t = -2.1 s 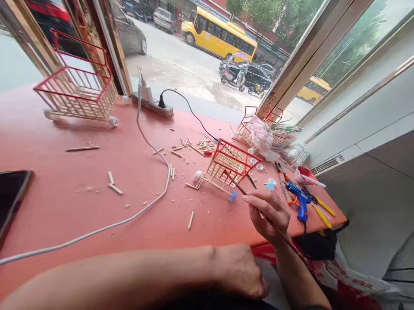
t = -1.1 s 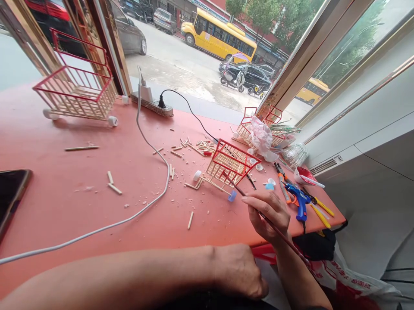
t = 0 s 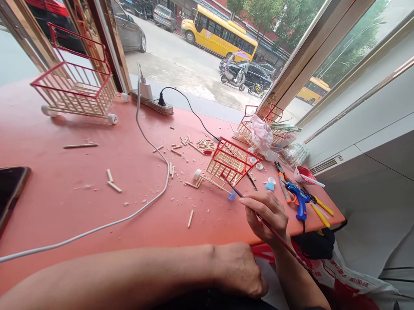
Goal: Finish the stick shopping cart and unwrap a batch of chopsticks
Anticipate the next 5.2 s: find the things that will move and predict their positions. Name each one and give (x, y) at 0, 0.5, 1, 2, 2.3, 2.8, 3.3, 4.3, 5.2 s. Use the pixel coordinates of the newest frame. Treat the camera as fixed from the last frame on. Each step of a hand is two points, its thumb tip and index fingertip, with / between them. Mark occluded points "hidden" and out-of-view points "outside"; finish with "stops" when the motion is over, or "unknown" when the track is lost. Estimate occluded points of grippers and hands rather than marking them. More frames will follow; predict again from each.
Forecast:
thin dark red paintbrush: (264, 220) (260, 215) (264, 211) (268, 205) (267, 204) (265, 205) (268, 206) (259, 207) (254, 210)
right hand: (248, 202)/(239, 202) (241, 197)/(232, 193) (244, 192)/(236, 190) (248, 188)/(241, 185) (247, 189)/(240, 185) (245, 190)/(239, 188) (247, 189)/(241, 188) (239, 190)/(231, 186) (234, 194)/(226, 192)

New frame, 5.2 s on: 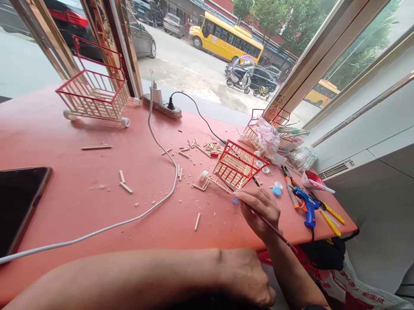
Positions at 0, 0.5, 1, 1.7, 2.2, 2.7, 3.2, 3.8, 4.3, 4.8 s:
thin dark red paintbrush: (261, 216) (262, 216) (261, 212) (260, 217) (264, 217) (286, 226) (296, 195) (298, 196) (317, 204) (338, 185)
stick shopping cart with blue and yellow wheels: (235, 169) (235, 169) (235, 169) (235, 169) (235, 169) (235, 169) (235, 169) (231, 168) (221, 162) (221, 160)
left hand: (258, 293)/(252, 298) (258, 294)/(252, 299) (258, 293)/(252, 298) (258, 290)/(253, 296) (254, 291)/(252, 295) (255, 286)/(251, 292) (267, 265)/(263, 271) (229, 201)/(234, 202) (204, 193)/(203, 200) (238, 216)/(234, 227)
right hand: (241, 198)/(233, 196) (244, 198)/(237, 195) (245, 196)/(238, 192) (242, 198)/(234, 198) (247, 199)/(240, 199) (271, 210)/(264, 208) (294, 190)/(283, 190) (292, 189)/(281, 187) (306, 194)/(296, 189) (329, 184)/(324, 183)

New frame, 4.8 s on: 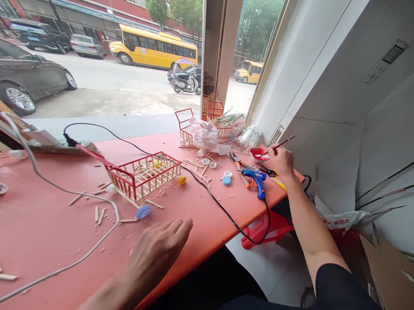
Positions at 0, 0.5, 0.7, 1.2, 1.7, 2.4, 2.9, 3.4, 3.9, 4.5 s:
thin dark red paintbrush: (277, 146) (276, 147) (282, 148) (276, 147) (195, 178) (183, 175) (189, 176) (193, 174) (190, 179) (191, 180)
left hand: (178, 225)/(182, 237) (180, 224)/(183, 232) (181, 225)/(184, 233) (183, 222)/(182, 238) (187, 226)/(188, 238) (189, 228)/(188, 240) stops
right hand: (270, 149)/(268, 150) (269, 150)/(268, 151) (272, 149)/(269, 152) (267, 142)/(263, 144) (178, 181)/(173, 185) (165, 179)/(159, 187) (173, 179)/(167, 183) (178, 176)/(171, 178) (173, 181)/(166, 185) (173, 182)/(167, 185)

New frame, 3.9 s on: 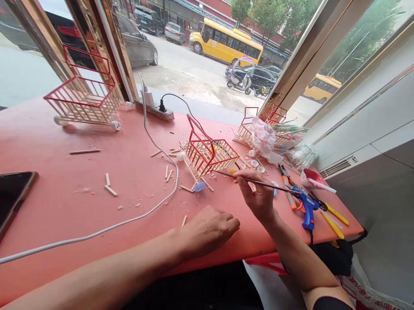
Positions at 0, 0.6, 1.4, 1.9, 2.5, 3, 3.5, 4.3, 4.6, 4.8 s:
thin dark red paintbrush: (257, 182) (258, 183) (269, 181) (265, 182) (262, 178) (262, 178) (269, 181) (270, 180) (267, 182) (271, 182)
right hand: (239, 177)/(233, 178) (239, 178)/(234, 179) (248, 174)/(243, 172) (243, 175)/(238, 174) (243, 173)/(238, 174) (244, 173)/(238, 174) (249, 174)/(244, 174) (251, 173)/(247, 173) (247, 175)/(242, 176) (251, 175)/(246, 175)

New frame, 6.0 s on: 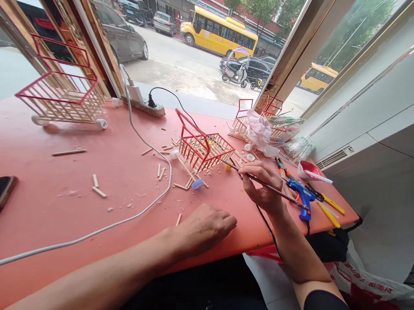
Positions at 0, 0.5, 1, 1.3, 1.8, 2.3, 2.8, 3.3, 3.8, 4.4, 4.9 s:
thin dark red paintbrush: (267, 186) (260, 188) (255, 189) (258, 191) (259, 188) (249, 189) (253, 188) (258, 183) (267, 178) (263, 178) (259, 177)
right hand: (245, 173)/(238, 175) (241, 177)/(235, 179) (241, 180)/(234, 183) (241, 179)/(233, 182) (241, 177)/(234, 180) (233, 181)/(227, 185) (236, 179)/(230, 182) (240, 175)/(234, 177) (248, 171)/(242, 173) (245, 169)/(239, 169) (243, 170)/(237, 171)

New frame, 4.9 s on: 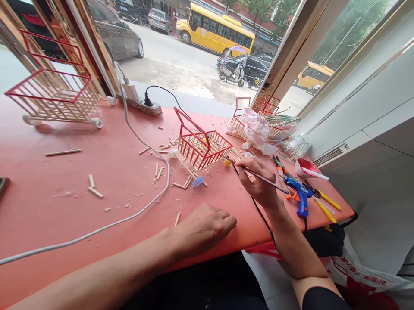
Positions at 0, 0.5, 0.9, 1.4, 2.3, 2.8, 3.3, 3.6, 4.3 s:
thin dark red paintbrush: (257, 175) (262, 174) (259, 174) (252, 171) (259, 171) (266, 168) stops
right hand: (241, 168)/(235, 169) (245, 165)/(238, 165) (242, 167)/(236, 168) (238, 166)/(234, 167) (245, 163)/(238, 163) (248, 161)/(242, 160) stops

